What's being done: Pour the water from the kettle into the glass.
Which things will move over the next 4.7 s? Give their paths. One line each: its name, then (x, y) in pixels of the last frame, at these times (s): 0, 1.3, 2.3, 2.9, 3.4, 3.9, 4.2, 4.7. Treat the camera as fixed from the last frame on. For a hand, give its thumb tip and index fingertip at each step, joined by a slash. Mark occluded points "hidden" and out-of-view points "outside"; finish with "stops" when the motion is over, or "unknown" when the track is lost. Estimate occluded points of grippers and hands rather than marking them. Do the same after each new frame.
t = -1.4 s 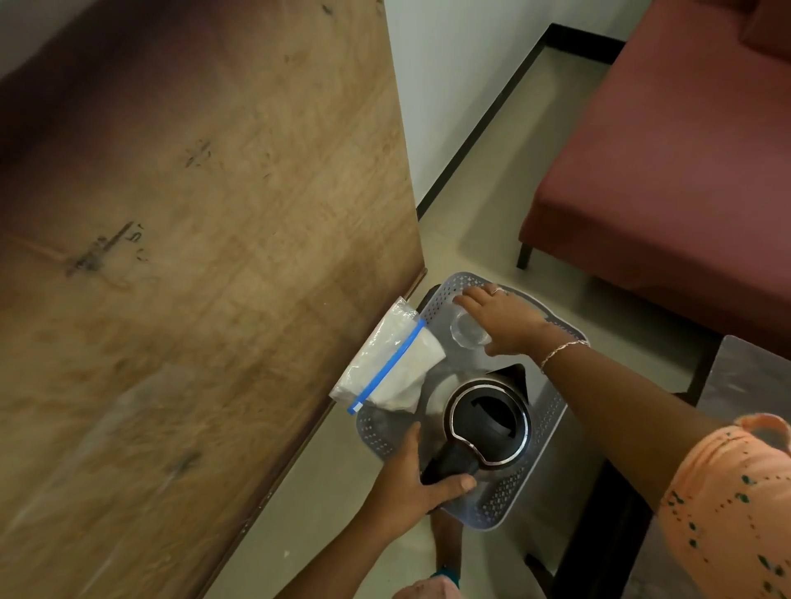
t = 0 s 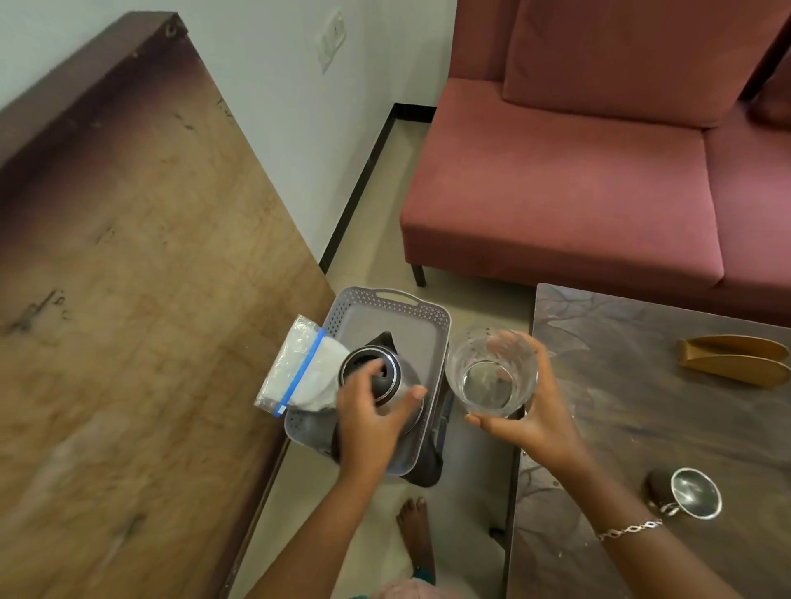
steel electric kettle with black handle: (381, 385) (440, 410) (572, 482) (587, 485) (628, 504) (654, 529) (659, 535) (631, 530)
clear drinking glass: (491, 374) (641, 442) (655, 483) (666, 492) (669, 496) (673, 502) (679, 510) (691, 523)
left hand: (433, 386)/(388, 363) (387, 444)/(390, 409) (768, 587)/(699, 454) (762, 531)/outside outside outside outside outside
right hand: (467, 422)/(494, 333) (617, 498)/(655, 400) (619, 532)/(676, 448) (637, 547)/(690, 462) (640, 548)/(695, 463) (646, 557)/(701, 474) (650, 556)/(709, 477) (671, 579)/(718, 489)

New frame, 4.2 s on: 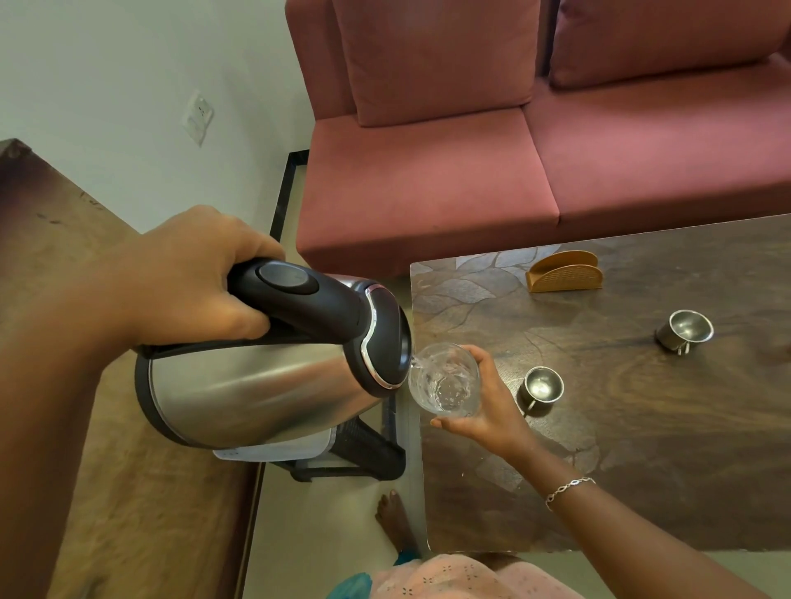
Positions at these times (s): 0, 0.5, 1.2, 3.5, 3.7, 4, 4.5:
clear drinking glass: (445, 380) (450, 386) (457, 391) (459, 397) (457, 399) (456, 402) (451, 389)
left hand: (262, 330)/(299, 328) (276, 341)/(275, 334) (264, 326)/(294, 302) unknown
right hand: (428, 419)/(450, 349) (435, 426)/(457, 355) (442, 432)/(464, 362) (442, 440)/(465, 367) (439, 444)/(463, 368) (439, 446)/(463, 369) (434, 436)/(459, 353)

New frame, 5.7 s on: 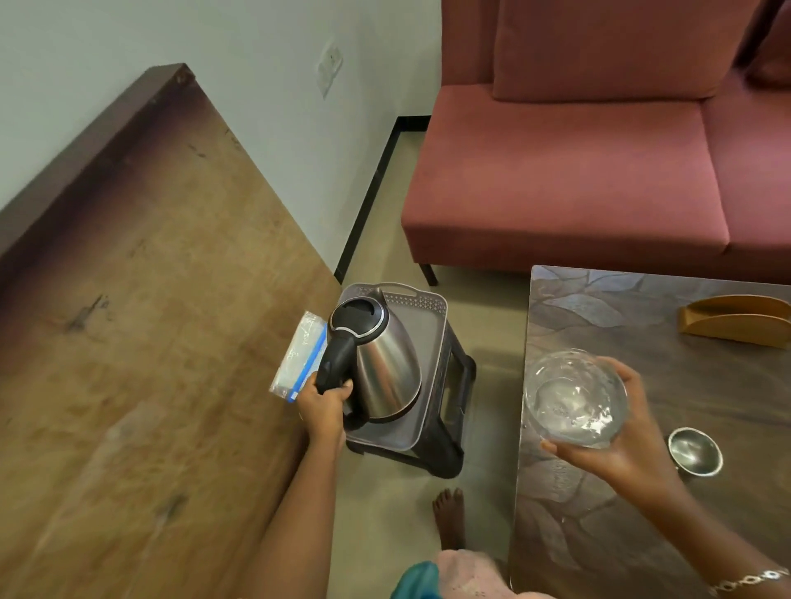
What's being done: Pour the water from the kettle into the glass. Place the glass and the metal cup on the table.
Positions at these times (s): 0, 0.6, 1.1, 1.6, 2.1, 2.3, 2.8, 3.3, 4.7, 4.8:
steel electric kettle with black handle: (372, 358) (378, 373) stops
clear drinking glass: (575, 400) (571, 394) (573, 398) (582, 405) (622, 417) (645, 425) (660, 420) (664, 423) (739, 435) (738, 436)
left hand: (355, 387)/(343, 373) (372, 408)/(358, 395) (393, 421)/(378, 409) (397, 407)/(365, 407) (655, 412)/(634, 413) (681, 433)/(666, 424) (714, 429)/(697, 425) (703, 418)/(689, 416) (776, 463)/(706, 393) (774, 461)/(705, 390)
right hand: (550, 458)/(582, 359) (536, 446)/(569, 349) (550, 457)/(582, 358) (578, 477)/(619, 371) (654, 495)/(699, 395) (682, 499)/(740, 403) (731, 499)/(752, 386) (710, 473)/(742, 359) (790, 452)/outside (790, 456)/outside

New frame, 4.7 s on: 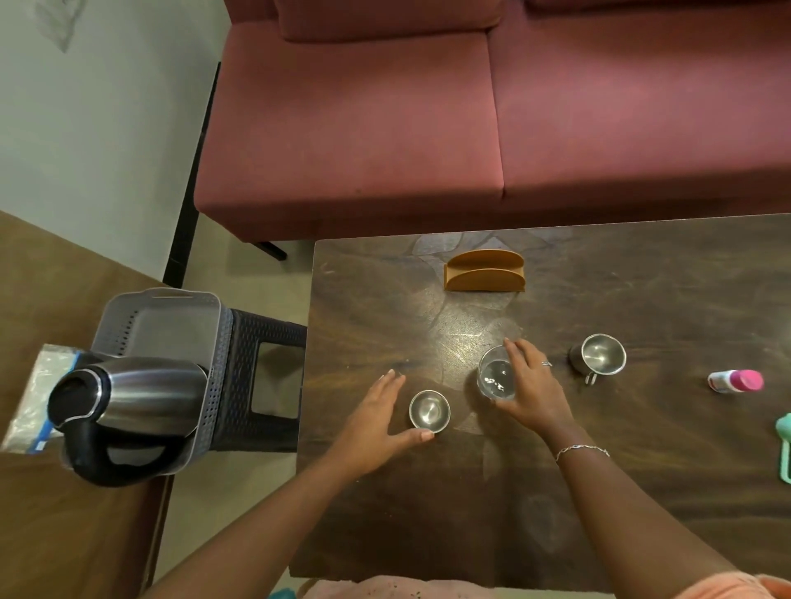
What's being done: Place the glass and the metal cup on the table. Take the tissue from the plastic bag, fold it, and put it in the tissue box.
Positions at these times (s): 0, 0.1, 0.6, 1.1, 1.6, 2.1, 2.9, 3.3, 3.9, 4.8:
clear drinking glass: (498, 375) (499, 376) (501, 379) (516, 373) stops
clear plastic bag with blue zipper: (41, 400) (41, 400) (41, 400) (41, 400) (41, 400) (41, 400) (64, 384) outside (86, 381) (311, 469)
left hand: (435, 432)/(406, 368) (433, 431)/(405, 367) (434, 433)/(408, 366) (393, 426)/(366, 364) (223, 402)/(202, 359) (7, 384)/outside (46, 393)/(44, 397) outside (21, 339)/(75, 357) (254, 457)/(249, 431)
right hand: (493, 399)/(507, 342) (495, 402)/(509, 345) (498, 408)/(514, 348) (451, 403)/(463, 354) (306, 393)/(326, 347) (172, 381)/(176, 327) (158, 384)/(154, 333) (128, 381)/(120, 325) (180, 387)/(114, 358) (344, 395)/(346, 385)

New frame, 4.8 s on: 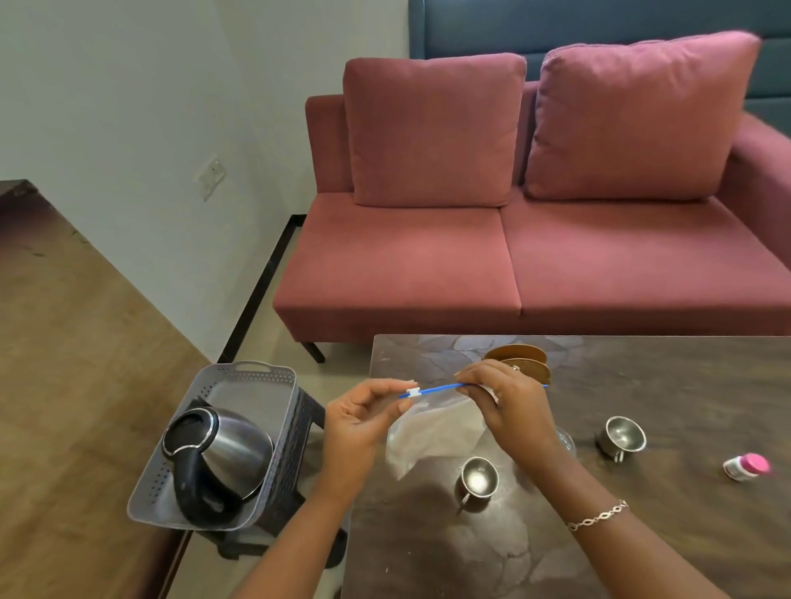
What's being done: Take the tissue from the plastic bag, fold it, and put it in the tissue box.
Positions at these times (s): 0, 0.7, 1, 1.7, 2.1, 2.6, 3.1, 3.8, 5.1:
clear plastic bag with blue zipper: (442, 426) (466, 419) (453, 414) (437, 418) (460, 424) (451, 433) (455, 435) (450, 430) (444, 418)
left hand: (415, 406)/(411, 390) (440, 392)/(441, 397) (431, 369)/(432, 375) (416, 357)/(420, 360) (447, 402)/(446, 402) (442, 414)/(444, 408) (439, 419)/(444, 414) (432, 416)/(441, 414) (415, 415)/(412, 424)
right hand: (462, 381)/(458, 381) (441, 391)/(434, 383) (466, 383)/(466, 382) (477, 399)/(474, 398) (459, 404)/(457, 409) (452, 419)/(448, 419) (452, 420)/(444, 421) (461, 416)/(457, 423) (481, 408)/(477, 407)

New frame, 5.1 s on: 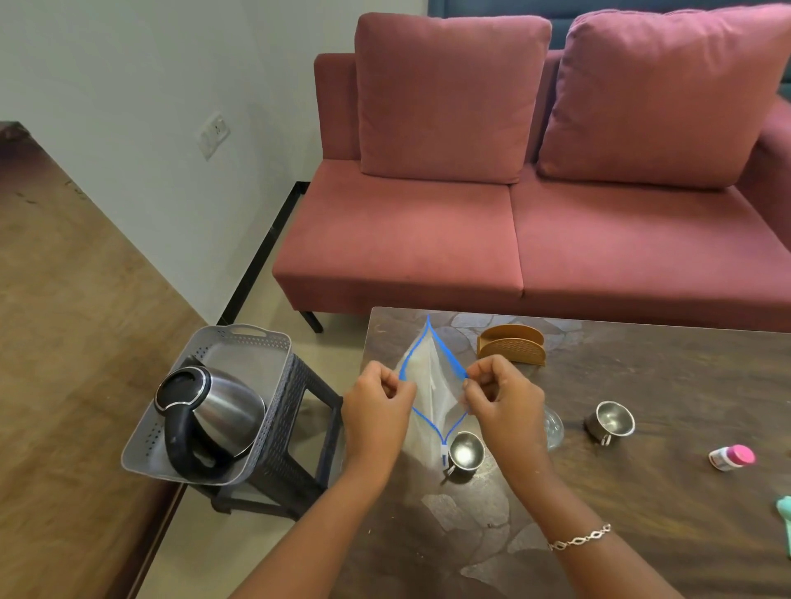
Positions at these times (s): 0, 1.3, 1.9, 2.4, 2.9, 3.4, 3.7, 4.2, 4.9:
clear plastic bag with blue zipper: (433, 389) (467, 401) (444, 405) (436, 403) (434, 378) (413, 374) (398, 364) (395, 356) (403, 513)
white tissue: hidden (438, 366) (431, 404) (433, 403) (457, 369) (553, 317) (591, 325) (488, 409) (472, 516)
left hand: (404, 385)/(400, 393) (467, 394)/(454, 400) (374, 394)/(380, 370) (363, 387)/(370, 362) (360, 386)/(366, 367) (343, 389)/(351, 371) (331, 387)/(341, 371) (349, 381)/(350, 371) (360, 487)/(359, 481)
right hand: (472, 382)/(467, 380) (450, 363)/(453, 359) (465, 364)/(472, 392) (469, 367)/(488, 386) (500, 330)/(495, 339) (624, 252)/(638, 248) (613, 284)/(582, 280) (471, 346)/(480, 352) (446, 481)/(450, 482)

